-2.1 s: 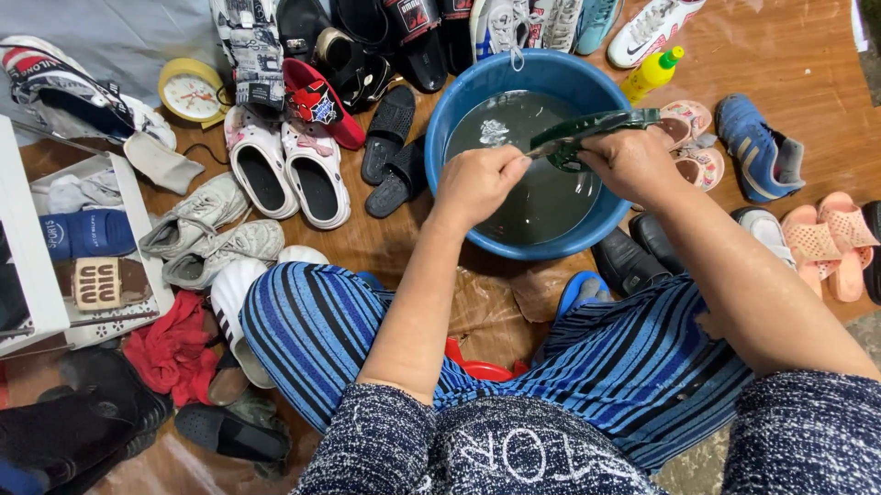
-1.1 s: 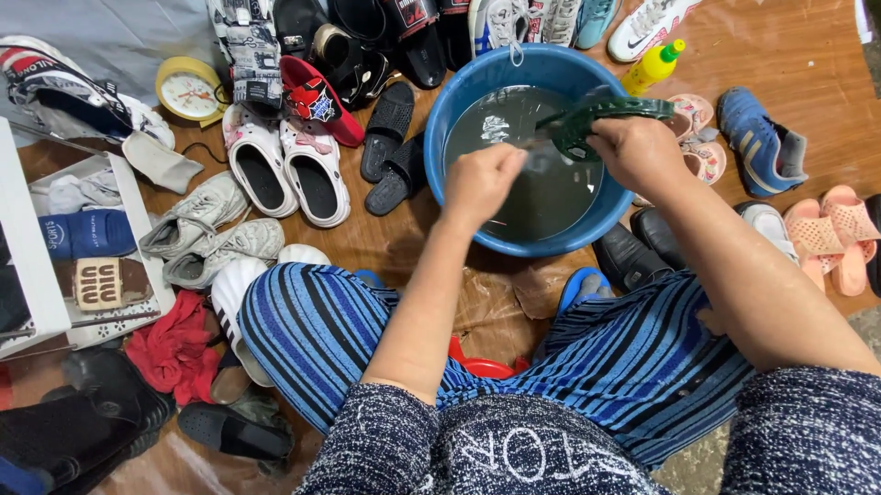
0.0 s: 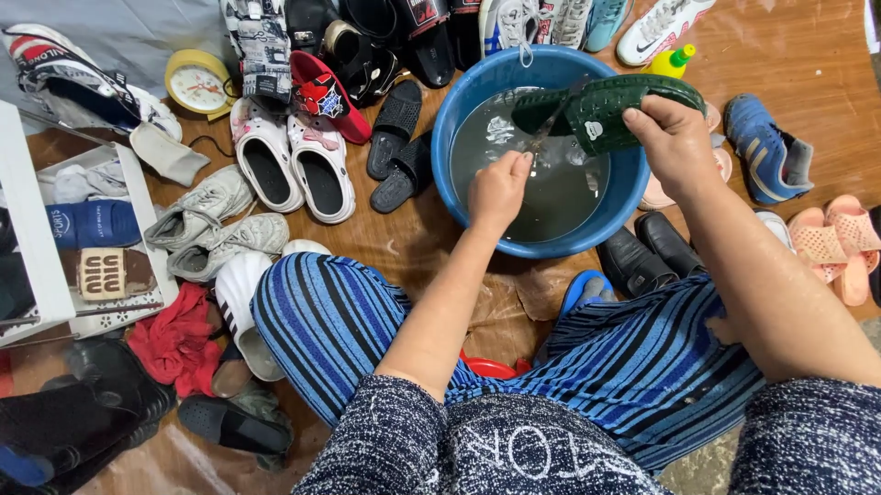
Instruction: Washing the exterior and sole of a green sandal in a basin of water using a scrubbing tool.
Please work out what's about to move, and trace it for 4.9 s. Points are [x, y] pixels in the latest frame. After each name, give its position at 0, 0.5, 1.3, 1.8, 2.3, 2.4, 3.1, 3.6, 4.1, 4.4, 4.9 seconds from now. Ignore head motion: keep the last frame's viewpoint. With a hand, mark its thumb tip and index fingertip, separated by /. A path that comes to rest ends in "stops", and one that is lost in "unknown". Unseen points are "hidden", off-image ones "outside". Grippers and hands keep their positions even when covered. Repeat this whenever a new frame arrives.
dark green slide sandal: [607, 110] [618, 103] [629, 104] [615, 110] [604, 116] [612, 114] [613, 103] [618, 95] stops
dark scrubbing toothbrush: [548, 124] [513, 126] [511, 206] [571, 121] [562, 121] [547, 121] [560, 123] [534, 109] [507, 109] [494, 116] [499, 107]
left hand: [528, 158]/[525, 166] [502, 152]/[501, 171] [501, 209]/[496, 218] [551, 151]/[546, 157] [535, 151]/[529, 159] [525, 151]/[519, 159] [533, 152]/[530, 160] [509, 147]/[503, 169] [491, 149]/[494, 158] [480, 151]/[488, 162] [480, 146]/[491, 159]
right hand: [634, 113]/[626, 116] [649, 108]/[641, 103] [671, 102]/[661, 88] [614, 125]/[607, 121] [607, 127]/[603, 131] [611, 122]/[607, 128] [629, 113]/[620, 109] [644, 104]/[641, 103] [652, 104]/[644, 92] [663, 100]/[651, 90] [671, 97]/[659, 91]

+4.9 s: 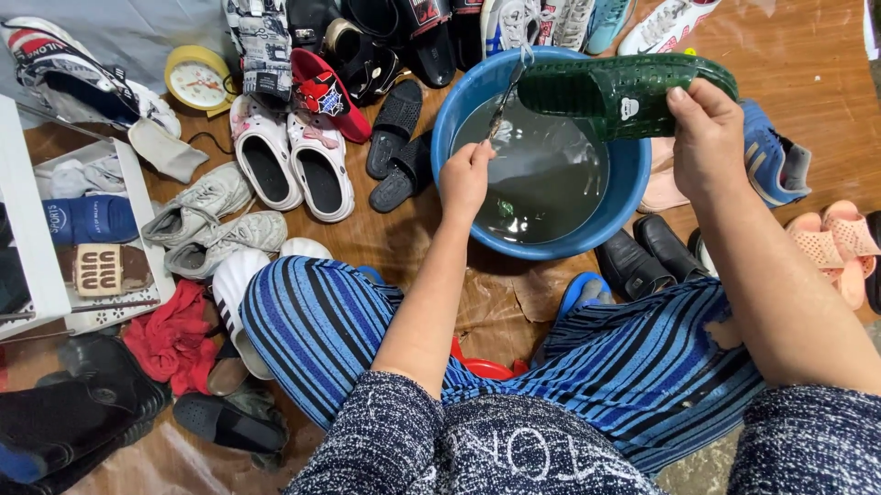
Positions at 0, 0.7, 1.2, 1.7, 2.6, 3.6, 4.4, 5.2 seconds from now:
dark green slide sandal: [625, 94] [606, 113] [631, 101] [623, 109] [608, 112] [604, 106] [620, 92] [621, 100]
dark scrubbing toothbrush: [502, 106] [584, 132] [538, 119] [508, 120] [496, 135] [552, 136] [520, 115] [526, 137]
left hand: [484, 145]/[493, 158] [560, 160]/[552, 181] [518, 153]/[513, 167] [498, 155]/[497, 176] [487, 162]/[487, 180] [532, 162]/[528, 176] [510, 159]/[506, 180] [514, 164]/[513, 175]
right hand: [676, 98]/[664, 92] [631, 115]/[628, 119] [662, 105]/[655, 103] [659, 117]/[657, 101] [642, 118]/[636, 112] [649, 107]/[642, 99] [703, 84]/[687, 78] [705, 88]/[686, 84]

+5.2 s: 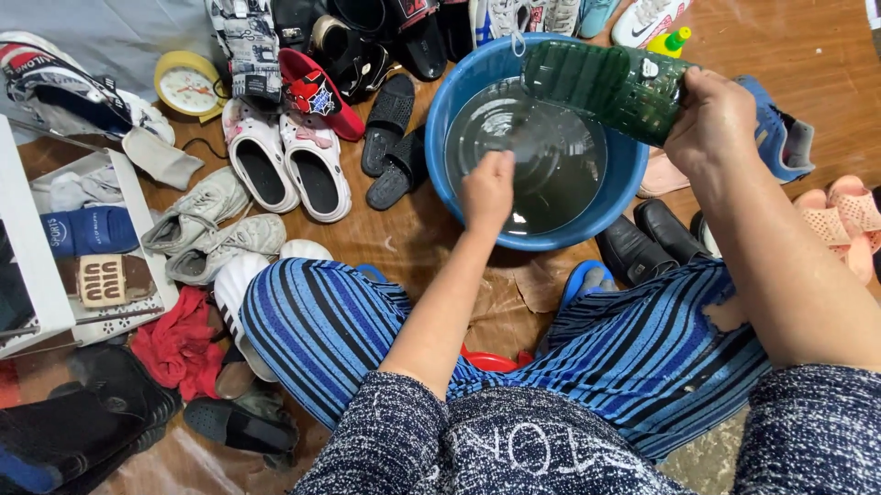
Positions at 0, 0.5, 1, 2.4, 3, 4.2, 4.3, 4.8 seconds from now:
dark green slide sandal: [613, 87] [634, 86] [636, 84] [606, 96] [609, 98] [632, 82] stops
dark scrubbing toothbrush: [518, 129] [505, 195] [519, 109] [533, 118] [517, 122] [570, 147] [547, 139] [527, 132]
left hand: [507, 157]/[506, 169] [495, 214]/[491, 219] [506, 149]/[504, 156] [521, 151]/[521, 164] [513, 155]/[516, 165] [550, 179]/[544, 193] [534, 169]/[527, 188] [520, 170]/[522, 179]
right hand: [699, 71]/[679, 67] [730, 67]/[715, 66] [727, 65]/[717, 64] [698, 73]/[685, 73] [699, 74]/[682, 73] [726, 63]/[710, 62] stops

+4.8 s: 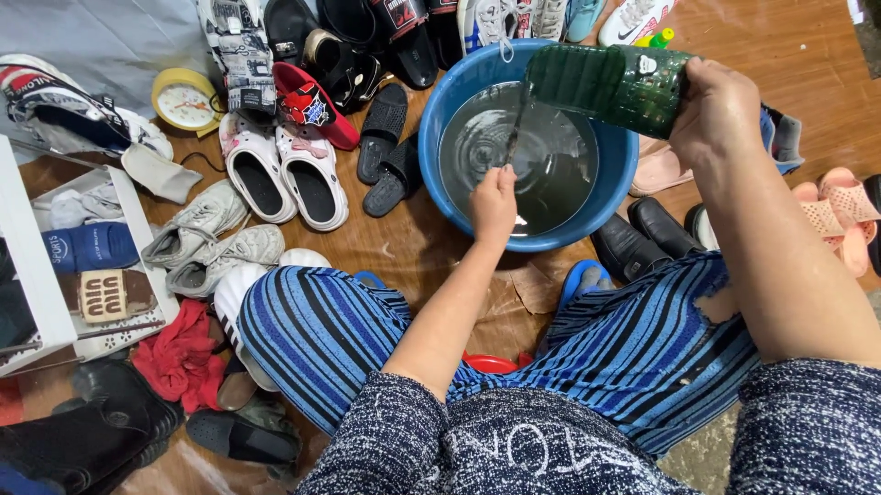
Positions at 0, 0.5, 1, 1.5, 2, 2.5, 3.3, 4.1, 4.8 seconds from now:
dark green slide sandal: [613, 85] [629, 103] [621, 104] [598, 94] [602, 93] [598, 100] [598, 98] [603, 82] [599, 93]
dark scrubbing toothbrush: [515, 135] [499, 188] [499, 177] [569, 117] [551, 119] [558, 126] [544, 121] [528, 121] [507, 123]
left hand: [509, 172]/[513, 181] [493, 195]/[488, 209] [482, 173]/[476, 189] [541, 150]/[542, 154] [531, 157]/[536, 164] [533, 161]/[541, 171] [526, 156]/[532, 173] [517, 156]/[520, 172] [496, 156]/[503, 174]
right hand: [699, 62]/[688, 65] [672, 76]/[662, 78] [659, 89]/[648, 95] [586, 128]/[606, 123] [584, 123]/[603, 114] [584, 136]/[597, 118] [584, 130]/[597, 113] [590, 109]/[606, 100] [602, 105]/[612, 112]

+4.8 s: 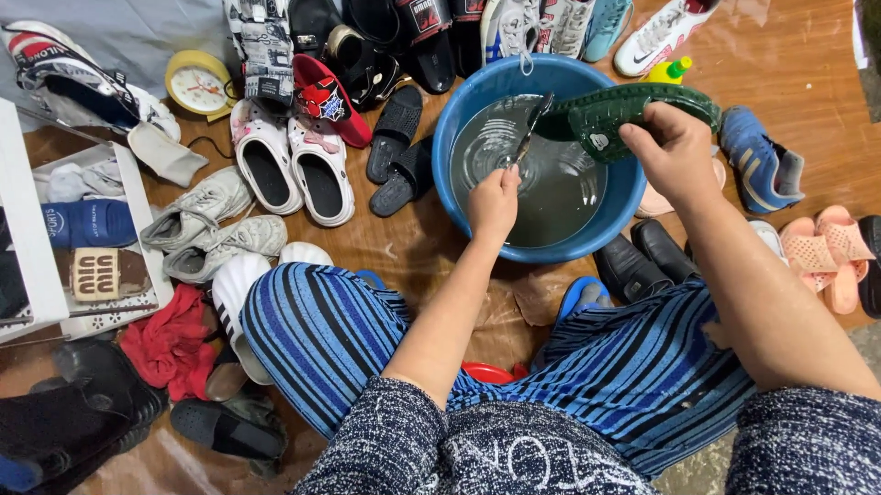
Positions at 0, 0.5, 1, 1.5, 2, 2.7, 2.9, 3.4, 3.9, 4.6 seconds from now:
dark scrubbing toothbrush: [527, 138] [534, 136] [536, 139] [520, 139] [513, 139] [542, 141] [553, 141] [529, 143] [555, 137] [518, 148]
left hand: [514, 169]/[518, 187] [515, 171]/[510, 191] [522, 174]/[522, 191] [506, 172]/[514, 184] [499, 168]/[517, 187] [525, 174]/[539, 193] [534, 174]/[549, 192] [518, 178]/[530, 194] [537, 173]/[544, 193] [507, 177]/[515, 194]
right hand: [624, 129]/[633, 137] [633, 129]/[635, 129] [636, 127]/[641, 132] [648, 123]/[650, 122] [646, 124]/[646, 124] [638, 128]/[641, 131] [631, 123]/[639, 135] stops

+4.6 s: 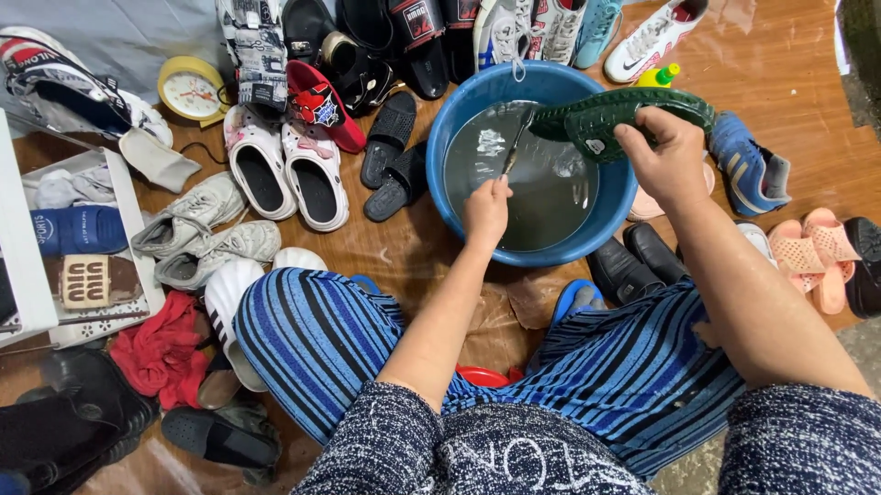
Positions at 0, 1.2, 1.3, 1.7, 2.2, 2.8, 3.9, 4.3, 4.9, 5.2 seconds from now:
dark green slide sandal: [619, 120] [605, 128] [601, 129] [605, 130] [593, 134] [550, 168] [526, 178] [510, 182] [455, 110] [469, 146]
dark scrubbing toothbrush: [515, 148] [585, 141] [604, 146] [599, 148] [590, 140] [506, 144] [593, 97] [685, 99] [540, 206] [570, 166]
left hand: [504, 177]/[512, 194] [553, 175]/[541, 192] [563, 176]/[547, 192] [559, 175]/[539, 193] [553, 168]/[536, 191] [508, 157]/[525, 172] [552, 167]/[561, 158] [526, 170]/[523, 175] [422, 138]/[433, 152] [455, 144]/[460, 153]
right hand: [621, 124]/[632, 137] [589, 149]/[600, 146] [590, 157]/[599, 151] [585, 159]/[610, 167] [577, 168]/[591, 171] [597, 200]/[602, 164] [555, 188]/[581, 122] [652, 153]/[648, 112] [557, 210]/[557, 211] [587, 163]/[592, 162]

